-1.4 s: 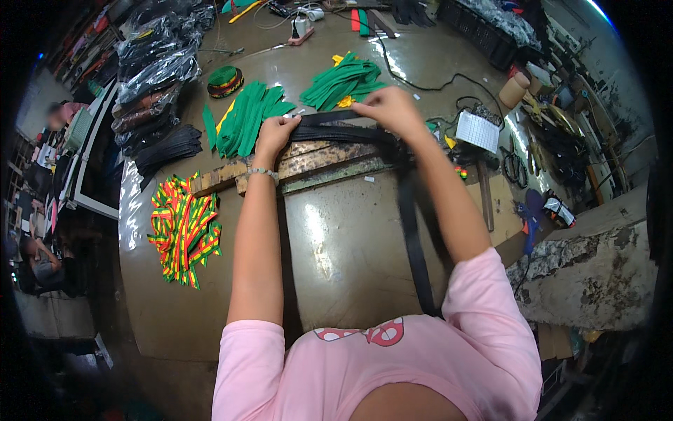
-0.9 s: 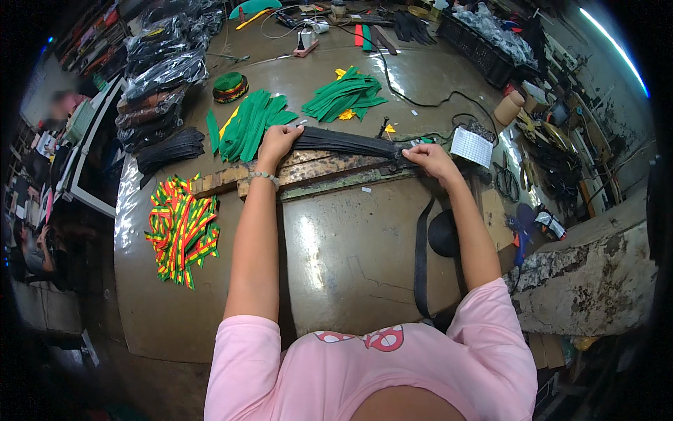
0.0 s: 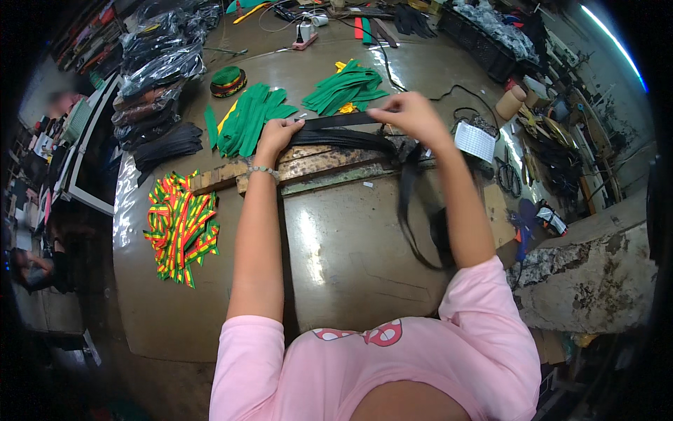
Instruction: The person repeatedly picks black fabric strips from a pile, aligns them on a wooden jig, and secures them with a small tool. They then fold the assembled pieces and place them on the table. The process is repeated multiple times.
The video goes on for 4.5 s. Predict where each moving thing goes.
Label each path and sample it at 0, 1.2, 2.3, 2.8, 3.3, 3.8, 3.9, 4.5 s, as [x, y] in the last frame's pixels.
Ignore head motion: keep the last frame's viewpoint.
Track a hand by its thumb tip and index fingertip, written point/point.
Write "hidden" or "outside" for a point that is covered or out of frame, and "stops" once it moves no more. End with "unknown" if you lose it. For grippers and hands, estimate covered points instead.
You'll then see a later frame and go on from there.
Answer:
roll of black webbing: [442, 232] [442, 232] [442, 232] [442, 232] [442, 232] [442, 232] [442, 232] [460, 235]
long black webbing strap: [408, 174] [367, 185] [383, 133] [377, 190] [419, 174] [472, 192] [474, 200] [470, 239]
left hand: [302, 121]/[295, 134] [300, 120]/[299, 129] [301, 128]/[303, 128] [303, 123]/[301, 130] [299, 123]/[295, 130] [293, 116]/[279, 106] [286, 109]/[274, 99] [430, 239]/[428, 229]
right hand: [370, 115]/[381, 116] [310, 120]/[316, 117] [370, 116]/[375, 116] [322, 121]/[332, 118] [403, 144]/[408, 154] [479, 178]/[471, 178] [483, 198]/[475, 196] [478, 243]/[471, 243]

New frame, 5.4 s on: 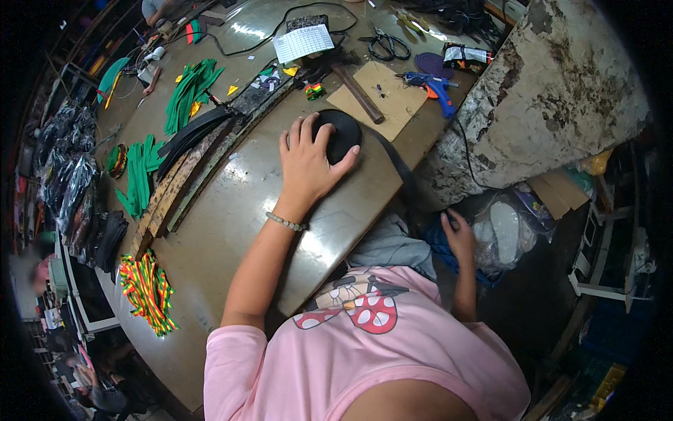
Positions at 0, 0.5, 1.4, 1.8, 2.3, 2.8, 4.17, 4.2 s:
roll of black webbing: [336, 137] [335, 136] [335, 135] [339, 138] [334, 140] [335, 141] [411, 248] [411, 253]
long black webbing strap: [408, 181] [417, 169] [427, 168] [427, 168] [422, 166] [418, 167] hidden hidden
left hand: [351, 149]/[330, 130] [344, 147]/[327, 131] [347, 150]/[331, 132] [347, 149]/[334, 134] [347, 150]/[333, 135] [346, 150]/[331, 134] [352, 157]/[337, 139] [360, 164]/[347, 145]
right hand: [444, 225]/[451, 216] [432, 246]/[436, 243] [431, 244]/[436, 223] [429, 236]/[434, 233] [425, 215]/[424, 220] [419, 202]/[420, 203] [434, 204]/[424, 203] [426, 206]/[416, 205]

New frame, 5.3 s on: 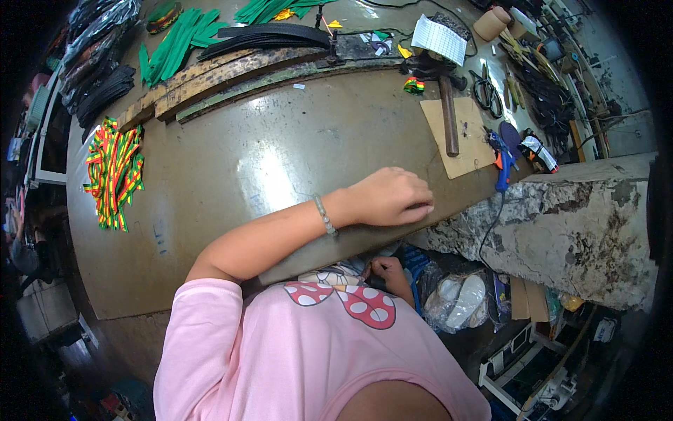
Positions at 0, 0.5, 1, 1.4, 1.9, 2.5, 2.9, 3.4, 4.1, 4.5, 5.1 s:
roll of black webbing: hidden hidden [406, 165] [401, 151] [400, 155] [394, 128] stops
long black webbing strap: hidden hidden [439, 204] [428, 209] [422, 209] [440, 193] [427, 178] [317, 92] [340, 94] [346, 44] [310, 98]
left hand: [430, 213]/[423, 205] [401, 297]/[409, 273] [420, 161]/[422, 128] [403, 131]/[409, 116] [382, 146]/[398, 147] [365, 109]/[377, 99] [264, 51]/[263, 28] [223, 42]/[222, 31] [230, 38]/[232, 46] [230, 37]/[230, 48] [225, 47]/[231, 46]
right hand: [368, 264]/[366, 271] [399, 257]/[388, 260] [459, 226]/[449, 242] [436, 266]/[430, 273] [430, 239]/[421, 245] [489, 226]/[487, 247] [410, 198]/[408, 190] [243, 15]/[248, 20] [250, 20]/[272, 21] [348, 39]/[358, 50] [236, 18]/[241, 16]

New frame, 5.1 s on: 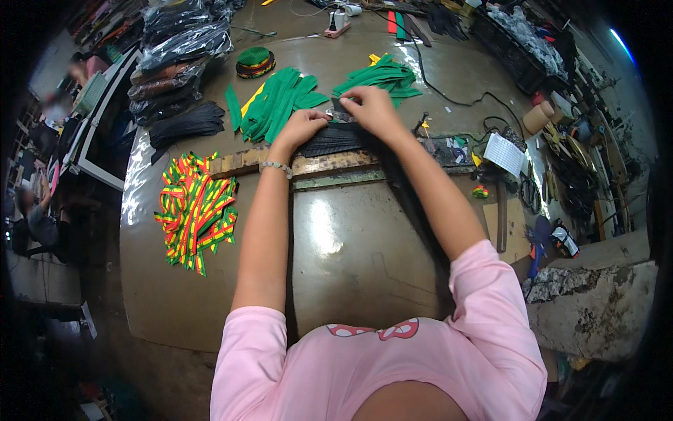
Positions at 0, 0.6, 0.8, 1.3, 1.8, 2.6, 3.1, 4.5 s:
long black webbing strap: [403, 195] [411, 121] [438, 150] [432, 165] [404, 198] [452, 149] [395, 192] [388, 198]
right hand: [347, 102]/[348, 99] [418, 120]/[428, 126] [442, 146]/[447, 155] [412, 107]/[411, 107] [347, 112]/[353, 109] [446, 137]/[452, 146] [341, 110]/[347, 108] [336, 108]/[341, 107]

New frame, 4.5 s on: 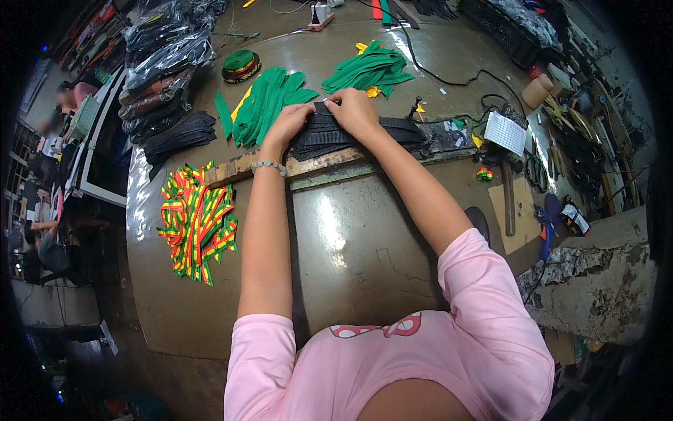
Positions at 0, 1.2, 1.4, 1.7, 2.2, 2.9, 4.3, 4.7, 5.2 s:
long black webbing strap: [389, 189] [429, 159] [397, 182] [400, 190] [458, 168] [330, 106] [413, 166] [407, 203] [450, 160]
left hand: [313, 107]/[317, 112] [316, 117]/[317, 113] [316, 116]/[320, 116] [324, 108]/[319, 117] [321, 108]/[316, 117] [323, 118]/[323, 118] [322, 119]/[323, 114] [324, 110]/[321, 117] [323, 109]/[318, 118]
right hand: [326, 103]/[332, 101] [383, 93]/[385, 91] [336, 100]/[341, 97] [337, 105]/[342, 101] [435, 135]/[438, 144] [335, 99]/[338, 96] [360, 96]/[362, 93] [331, 105]/[336, 102] [433, 130]/[437, 139]

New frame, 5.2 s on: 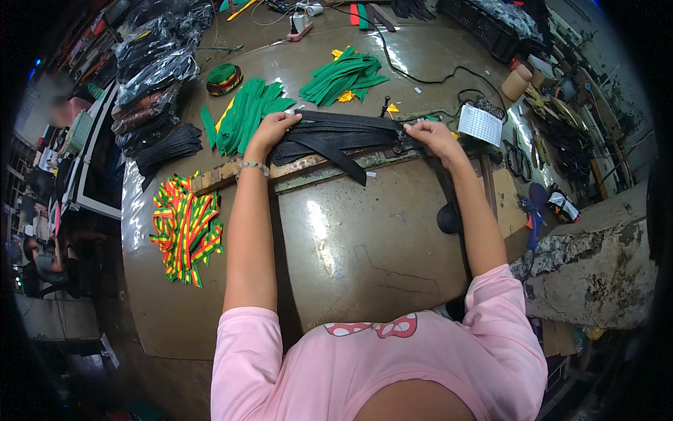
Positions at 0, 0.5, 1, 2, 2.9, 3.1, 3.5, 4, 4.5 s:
long black webbing strap: [426, 156] [403, 149] [384, 200] [413, 155] [393, 118] [435, 166] [441, 180] stops
bundle of cut black strips: [334, 137] [334, 137] [334, 137] [334, 137] [334, 137] [334, 137] [334, 137] [344, 135] [340, 150]
left hand: [300, 116]/[297, 125] [299, 120]/[301, 118] [301, 114]/[303, 120] [299, 117]/[298, 118] [298, 114]/[295, 124] [297, 113]/[296, 124] [295, 117]/[293, 122] [335, 163]/[349, 104] [339, 162]/[349, 136]
right hand: [406, 128]/[412, 136] [373, 101]/[375, 99] [306, 111]/[314, 109] [382, 98]/[387, 96] [407, 112]/[414, 119] [412, 132]/[415, 142] [421, 131]/[422, 142] [431, 129]/[432, 140] [431, 129]/[430, 138]

